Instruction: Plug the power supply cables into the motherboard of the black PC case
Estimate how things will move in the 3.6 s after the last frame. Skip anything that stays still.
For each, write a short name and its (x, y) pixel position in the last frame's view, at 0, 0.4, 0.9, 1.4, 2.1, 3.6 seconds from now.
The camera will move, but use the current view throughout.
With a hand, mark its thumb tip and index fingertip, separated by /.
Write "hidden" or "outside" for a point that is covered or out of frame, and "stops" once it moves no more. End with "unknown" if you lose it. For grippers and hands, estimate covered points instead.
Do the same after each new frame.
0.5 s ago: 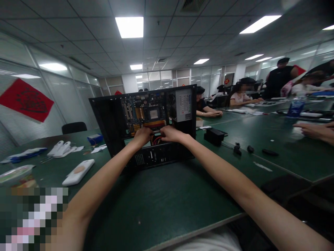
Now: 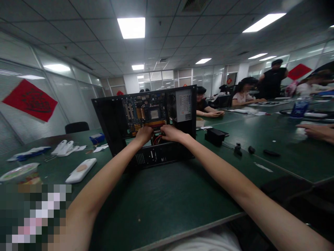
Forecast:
left hand: (152, 134)/(152, 135) (152, 134)/(154, 134) (152, 134)/(153, 134) (152, 133)/(154, 135) (152, 134)/(153, 136) (160, 144)/(156, 148)
right hand: (162, 137)/(162, 135) (157, 133)/(155, 132) (158, 135)/(155, 132) (157, 133)/(156, 131) (162, 133)/(160, 134) (192, 137)/(190, 139)

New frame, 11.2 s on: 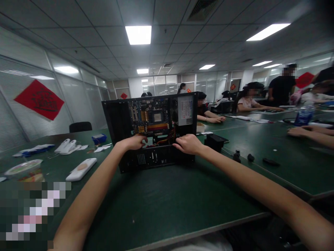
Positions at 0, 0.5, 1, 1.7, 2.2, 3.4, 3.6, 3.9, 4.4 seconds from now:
multicolored power supply cable bundle: (160, 139) (156, 135) (162, 131) (163, 132) (162, 132) (163, 127) (162, 126) (160, 124) (160, 135)
left hand: (144, 144)/(148, 143) (152, 137)/(153, 137) (157, 142)/(160, 129) (159, 138)/(163, 121) (158, 135)/(161, 121) (157, 124)/(158, 113) (156, 120)/(157, 117) (153, 121)/(155, 117) (155, 131)/(157, 128)
right hand: (174, 144)/(179, 144) (148, 133)/(149, 133) (160, 125)/(163, 129) (157, 129)/(163, 133) (157, 128)/(160, 135) (156, 123)/(157, 125) (156, 117)/(156, 121) (160, 111)/(155, 118) (163, 129)/(160, 127)

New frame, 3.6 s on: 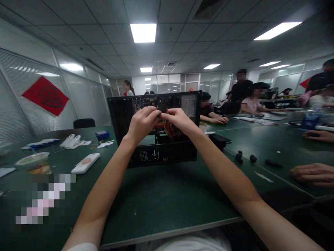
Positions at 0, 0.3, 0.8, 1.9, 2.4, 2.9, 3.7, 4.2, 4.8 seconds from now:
multicolored power supply cable bundle: (165, 123) (163, 121) (162, 133) (161, 136) (160, 136) (160, 136) (162, 137) stops
left hand: (158, 117)/(160, 114) (156, 118)/(158, 114) (157, 129)/(159, 126) (156, 134)/(159, 134) (157, 134)/(159, 134) (157, 134)/(159, 134) (157, 134)/(160, 134) (157, 133)/(158, 135) (168, 144)/(163, 146)
right hand: (159, 114)/(159, 118) (163, 108)/(158, 116) (165, 127)/(162, 125) (167, 137)/(166, 136) (163, 134)/(161, 131) (161, 133)/(161, 131) (167, 132)/(164, 133) (167, 132)/(165, 133) (191, 147)/(189, 142)

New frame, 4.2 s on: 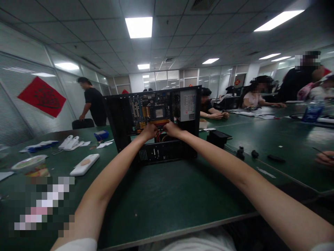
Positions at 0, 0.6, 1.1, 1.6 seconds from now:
left hand: (156, 131)/(157, 133) (167, 142)/(162, 145) (161, 140)/(158, 147) (150, 127)/(153, 140)
right hand: (166, 130)/(164, 131) (192, 144)/(189, 140) (192, 142)/(192, 138) (187, 149)/(187, 143)

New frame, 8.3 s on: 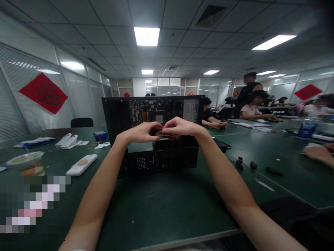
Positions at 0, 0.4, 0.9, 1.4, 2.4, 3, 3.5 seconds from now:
multicolored power supply cable bundle: (162, 133) (165, 128) (164, 133) (161, 133) (159, 142) stops
left hand: (161, 139)/(163, 130) (163, 130)/(163, 118) (160, 134)/(162, 122) (155, 129)/(157, 118) (155, 138)/(157, 139) (155, 138)/(155, 138) (155, 137)/(155, 137)
right hand: (162, 132)/(161, 135) (165, 125)/(165, 129) (163, 126)/(164, 133) (160, 126)/(154, 125) (165, 140)/(163, 139) (164, 141)/(164, 140) (163, 138)/(161, 138)

